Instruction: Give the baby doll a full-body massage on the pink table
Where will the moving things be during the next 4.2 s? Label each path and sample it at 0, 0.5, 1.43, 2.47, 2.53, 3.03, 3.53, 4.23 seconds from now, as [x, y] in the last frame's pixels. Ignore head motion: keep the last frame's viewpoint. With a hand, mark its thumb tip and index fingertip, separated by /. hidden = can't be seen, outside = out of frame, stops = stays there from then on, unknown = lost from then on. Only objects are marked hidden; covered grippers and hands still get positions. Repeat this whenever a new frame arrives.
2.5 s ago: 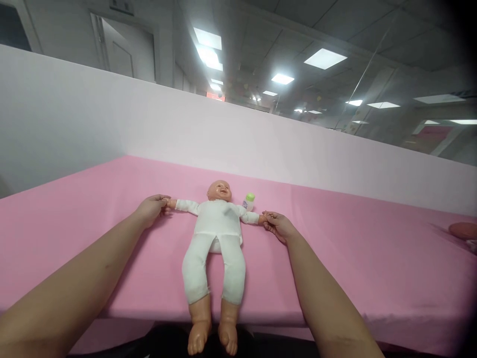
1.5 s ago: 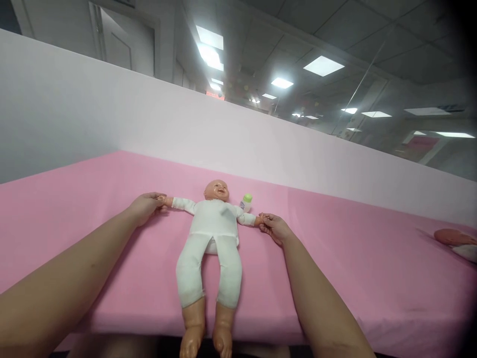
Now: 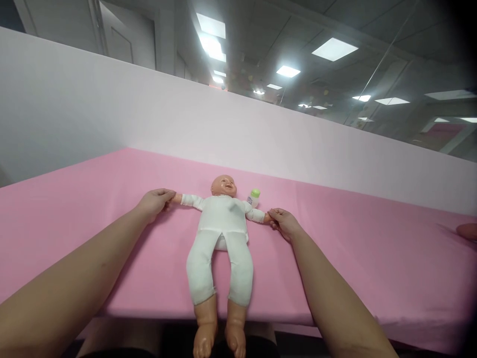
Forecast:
left hand: [177, 194]/[175, 196] [173, 197]/[174, 193] [173, 196]/[174, 192] [179, 197]/[177, 191] [184, 200]/[181, 194] [186, 192]/[182, 194] [208, 206]/[208, 198] [189, 195]/[187, 193]
right hand: [268, 210]/[269, 215] [271, 213]/[270, 209] [271, 213]/[270, 209] [272, 208]/[271, 204] [269, 209]/[269, 206] [267, 209]/[269, 208] [248, 215]/[246, 203] [265, 205]/[270, 197]

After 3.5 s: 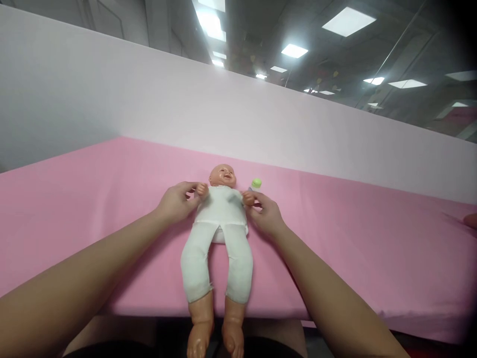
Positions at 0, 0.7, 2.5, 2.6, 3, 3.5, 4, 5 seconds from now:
left hand: [205, 198]/[204, 189] [185, 186]/[183, 183] [180, 189]/[177, 187] [182, 187]/[179, 185] [204, 200]/[207, 197] [190, 189]/[187, 188] [175, 189]/[169, 185] [206, 204]/[210, 193]
right hand: [248, 207]/[245, 194] [266, 196]/[271, 188] [267, 201]/[269, 192] [263, 200]/[269, 187] [247, 209]/[240, 204] [257, 204]/[254, 194] [269, 202]/[271, 201] [245, 212]/[238, 203]

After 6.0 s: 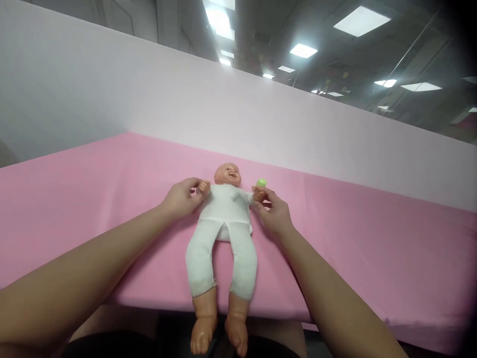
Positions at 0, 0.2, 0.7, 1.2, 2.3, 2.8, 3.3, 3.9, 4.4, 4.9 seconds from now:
left hand: [205, 191]/[205, 187] [212, 203]/[216, 194] [192, 181]/[190, 181] unknown
right hand: [258, 202]/[258, 188] [248, 211]/[239, 201] [268, 197]/[272, 188] [272, 199]/[279, 194] [274, 196]/[283, 191] [275, 198]/[288, 197] [247, 209]/[242, 200] [263, 199]/[265, 190] [271, 204]/[278, 198] [271, 203]/[280, 195]

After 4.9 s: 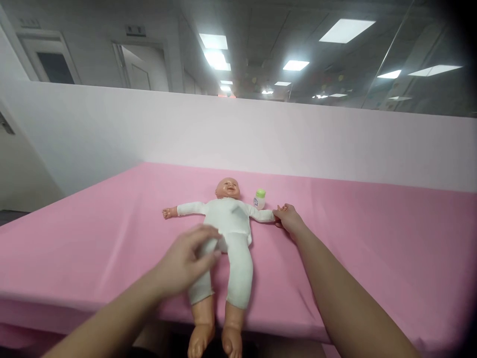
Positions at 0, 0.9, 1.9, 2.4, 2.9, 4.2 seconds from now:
left hand: [216, 251]/[224, 239] [189, 289]/[180, 246] [218, 200]/[211, 200] [209, 202]/[204, 199] [221, 282]/[222, 263] [220, 212]/[216, 205]
right hand: [274, 213]/[284, 205] [272, 211]/[288, 202] [246, 218]/[238, 209] [253, 210]/[254, 203] [271, 204]/[273, 205] [243, 219]/[237, 209]

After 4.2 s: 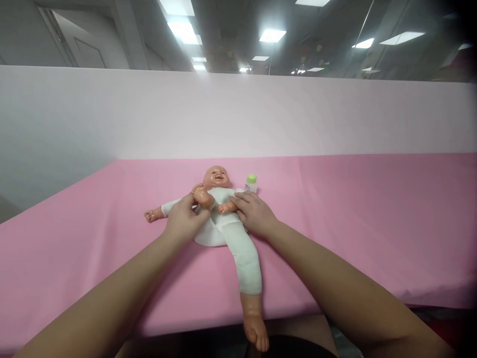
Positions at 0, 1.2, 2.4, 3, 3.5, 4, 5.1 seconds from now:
left hand: [210, 206]/[205, 199] [213, 240]/[203, 247] [209, 201]/[205, 196] [181, 195]/[179, 206] [207, 217]/[201, 228] unknown

